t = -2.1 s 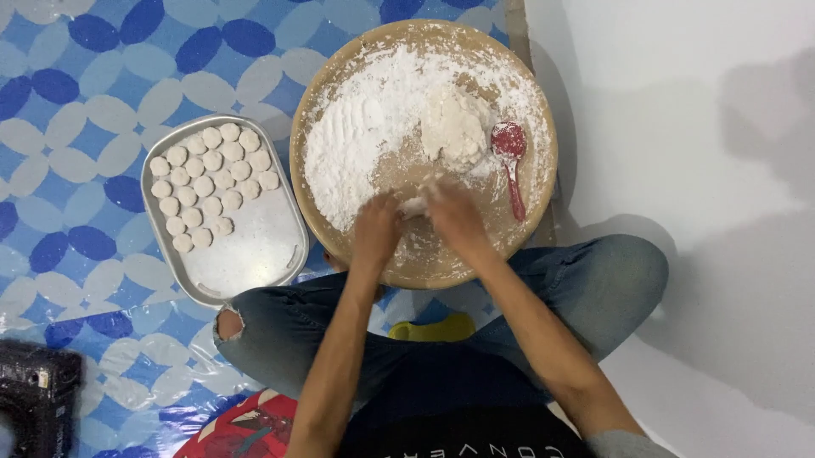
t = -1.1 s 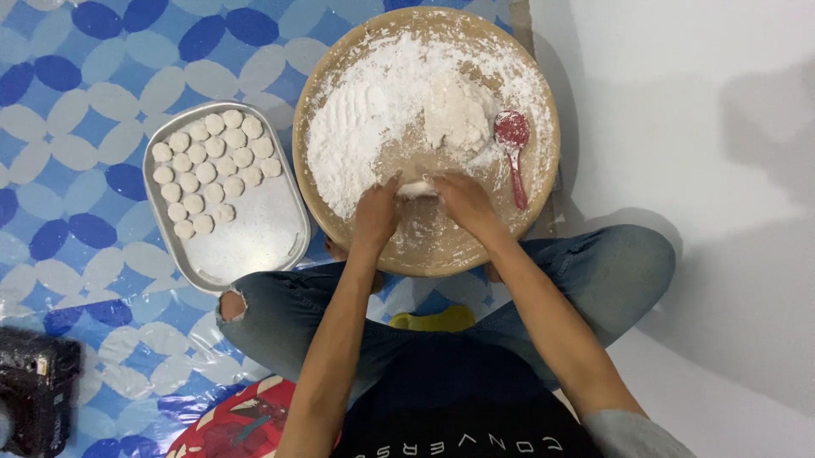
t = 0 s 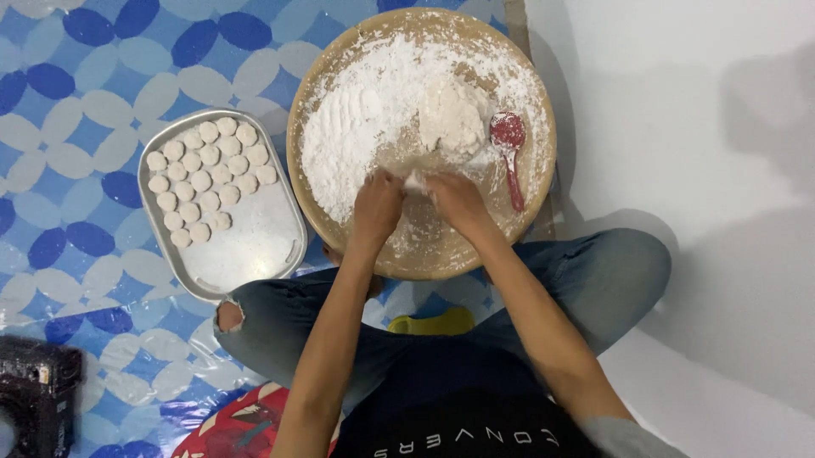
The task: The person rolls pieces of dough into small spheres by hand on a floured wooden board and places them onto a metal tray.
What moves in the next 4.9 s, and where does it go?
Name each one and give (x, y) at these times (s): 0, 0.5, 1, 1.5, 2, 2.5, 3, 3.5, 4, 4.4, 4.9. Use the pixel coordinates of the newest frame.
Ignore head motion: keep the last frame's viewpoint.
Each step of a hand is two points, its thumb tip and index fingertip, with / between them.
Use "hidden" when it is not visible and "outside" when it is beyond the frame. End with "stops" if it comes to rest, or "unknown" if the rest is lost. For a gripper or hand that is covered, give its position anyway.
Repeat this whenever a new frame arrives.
small log of white dough: (415, 184) (419, 233) (419, 220) (418, 210) (414, 184) (415, 175) (411, 170) (422, 245) (420, 234) (420, 221) (409, 196)
left hand: (404, 196)/(398, 188) (419, 262)/(411, 233) (428, 231)/(414, 188) (429, 243)/(421, 215) (413, 212)/(402, 174) (416, 211)/(409, 180) (400, 180)/(403, 165) (407, 248)/(411, 248) (419, 258)/(427, 244) (420, 226)/(414, 198) (410, 217)/(396, 183)
right hand: (435, 192)/(421, 188) (423, 258)/(425, 232) (417, 221)/(419, 191) (419, 238)/(421, 209) (420, 200)/(418, 162) (420, 203)/(420, 169) (424, 182)/(415, 157) (442, 257)/(430, 244) (435, 262)/(425, 239) (427, 229)/(421, 194) (414, 209)/(412, 172)

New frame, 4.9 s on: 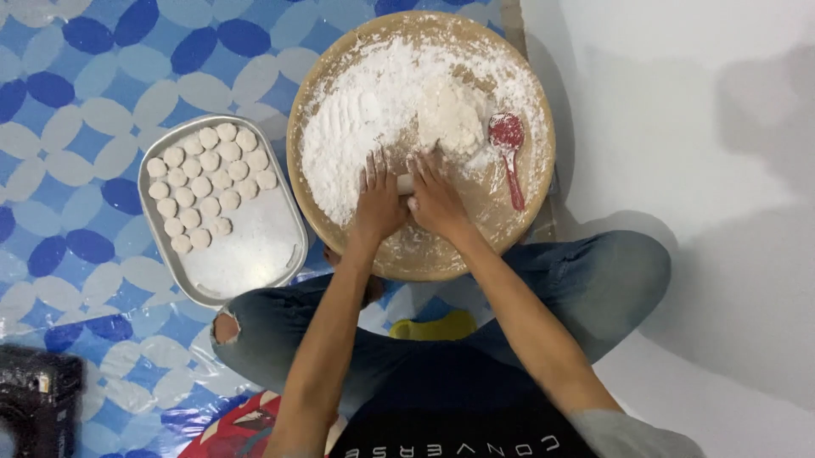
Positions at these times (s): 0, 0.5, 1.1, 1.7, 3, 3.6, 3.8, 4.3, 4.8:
small log of white dough: (406, 184) (408, 162) (416, 170) (432, 246) (427, 258) stops
left hand: (407, 207)/(393, 174) (408, 191)/(399, 157) (406, 175)/(405, 173) (418, 225)/(420, 219) (413, 229)/(407, 226) (417, 230)/(411, 213) (409, 225)/(407, 218) (399, 205)/(404, 201) (395, 204)/(398, 189)
right hand: (412, 199)/(409, 161) (418, 185)/(413, 152) (425, 187)/(414, 164) (443, 211)/(436, 196) (435, 245)/(426, 234) (426, 228)/(428, 197) (427, 236)/(424, 206) (418, 233)/(415, 203) (394, 223)/(395, 193)

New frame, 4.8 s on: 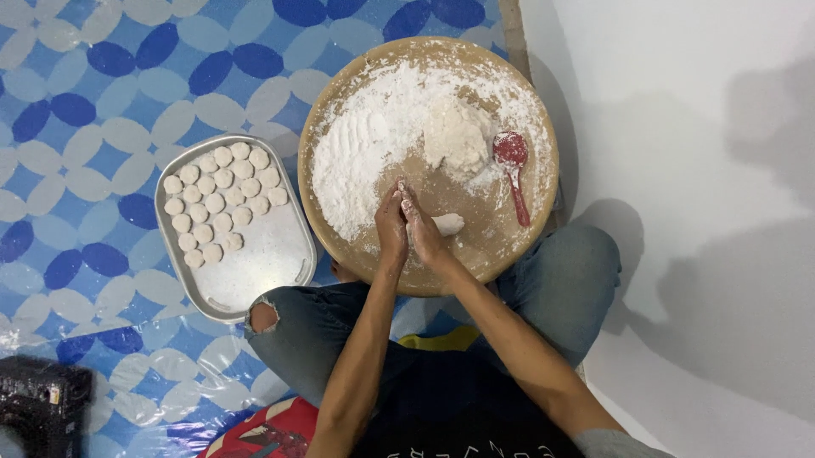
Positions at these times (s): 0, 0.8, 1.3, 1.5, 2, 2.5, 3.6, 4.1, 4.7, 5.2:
left hand: (395, 193)/(399, 181) (393, 186)/(397, 195) (395, 182)/(409, 197) (389, 181)/(395, 193) (386, 185)/(396, 202) (396, 187)/(396, 195) (405, 192)/(409, 195) (399, 192)/(401, 184) (400, 183)/(407, 188) (410, 193)/(414, 191)
right hand: (394, 208)/(395, 181) (392, 220)/(397, 188) (391, 220)/(394, 188) (408, 200)/(399, 183) (398, 201)/(392, 184) (398, 218)/(402, 186) (424, 199)/(425, 190) (434, 187)/(424, 192) (413, 188)/(424, 185) (418, 206)/(410, 191)

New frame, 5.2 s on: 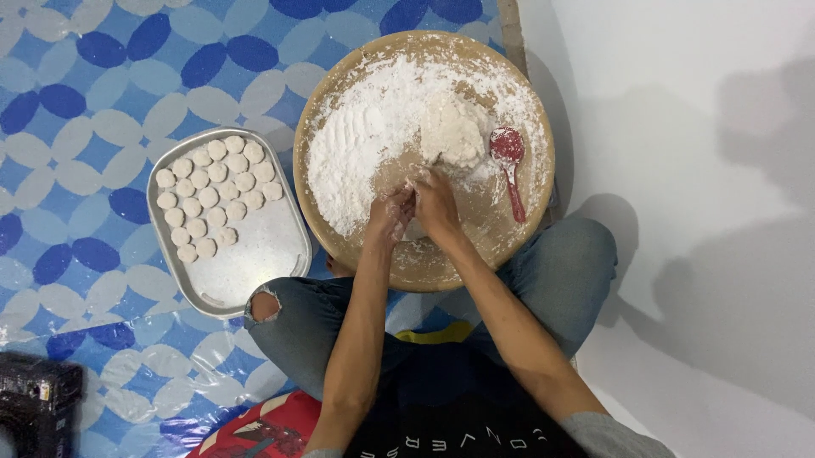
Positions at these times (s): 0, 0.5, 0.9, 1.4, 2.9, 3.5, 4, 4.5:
left hand: (410, 188)/(414, 187) (404, 179)/(407, 181) (410, 175)/(412, 167) (412, 179)/(413, 182) (409, 176)/(418, 182) (415, 177)/(419, 185) stops
right hand: (420, 201)/(412, 186) (408, 210)/(407, 181) (419, 190)/(435, 156) (416, 180)/(434, 150) (421, 177)/(410, 184) (421, 187)/(410, 176) stops

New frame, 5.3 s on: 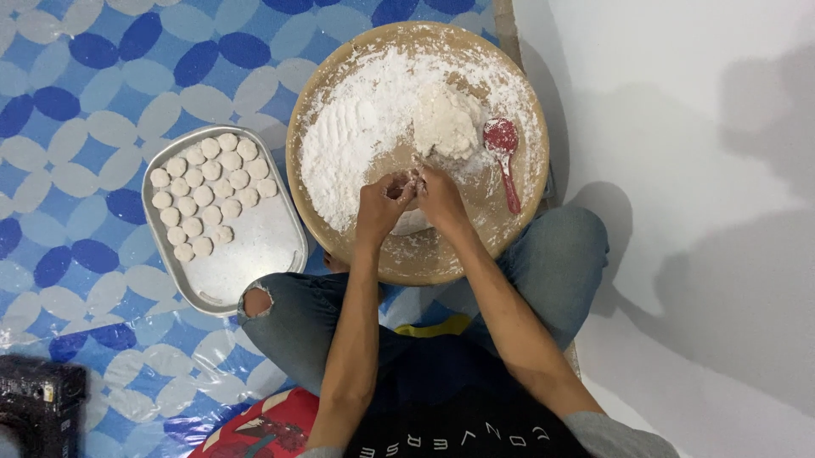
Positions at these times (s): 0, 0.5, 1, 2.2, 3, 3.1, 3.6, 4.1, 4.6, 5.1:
left hand: (412, 184)/(408, 180) (409, 186)/(410, 184) (393, 180)/(389, 165) (417, 188)/(427, 188) (416, 177)/(419, 178) (415, 177)/(419, 179) (425, 200)/(419, 186) (425, 202)/(417, 192) stops
right hand: (418, 187)/(412, 177) (420, 191)/(421, 178) (424, 189)/(421, 199) (443, 150)/(438, 137) (439, 153)/(426, 145) (439, 149)/(433, 136) (430, 168)/(429, 143) (434, 153)/(427, 138) (437, 155)/(426, 136) (448, 148)/(437, 135)

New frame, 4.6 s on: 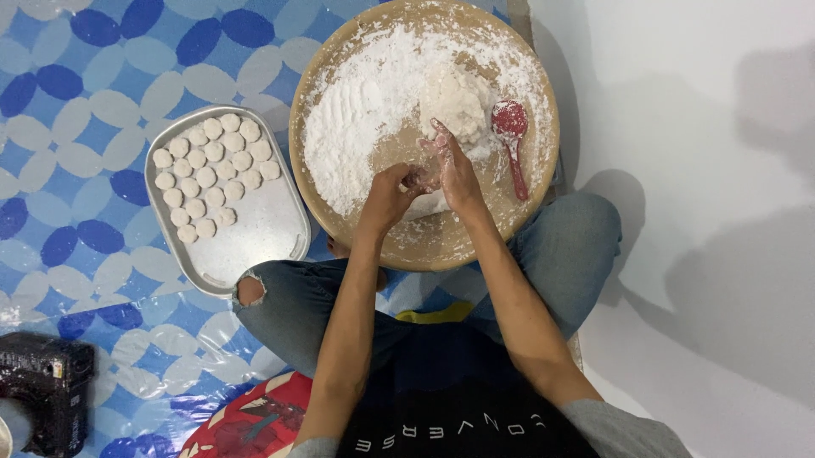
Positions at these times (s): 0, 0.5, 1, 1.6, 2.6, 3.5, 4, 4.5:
left hand: (431, 189)/(420, 180) (431, 188)/(422, 181) (431, 191)/(426, 183) (431, 187)/(423, 181) (433, 178)/(428, 171) (420, 179)/(415, 163) (408, 160)/(418, 162) (381, 152)/(404, 142)
right hand: (445, 144)/(434, 124) (457, 137)/(445, 123) (442, 145)/(431, 133) (463, 130)/(448, 118) (489, 139)/(473, 130) (427, 164)/(426, 156) (418, 151)/(409, 148) (383, 152)/(378, 136)

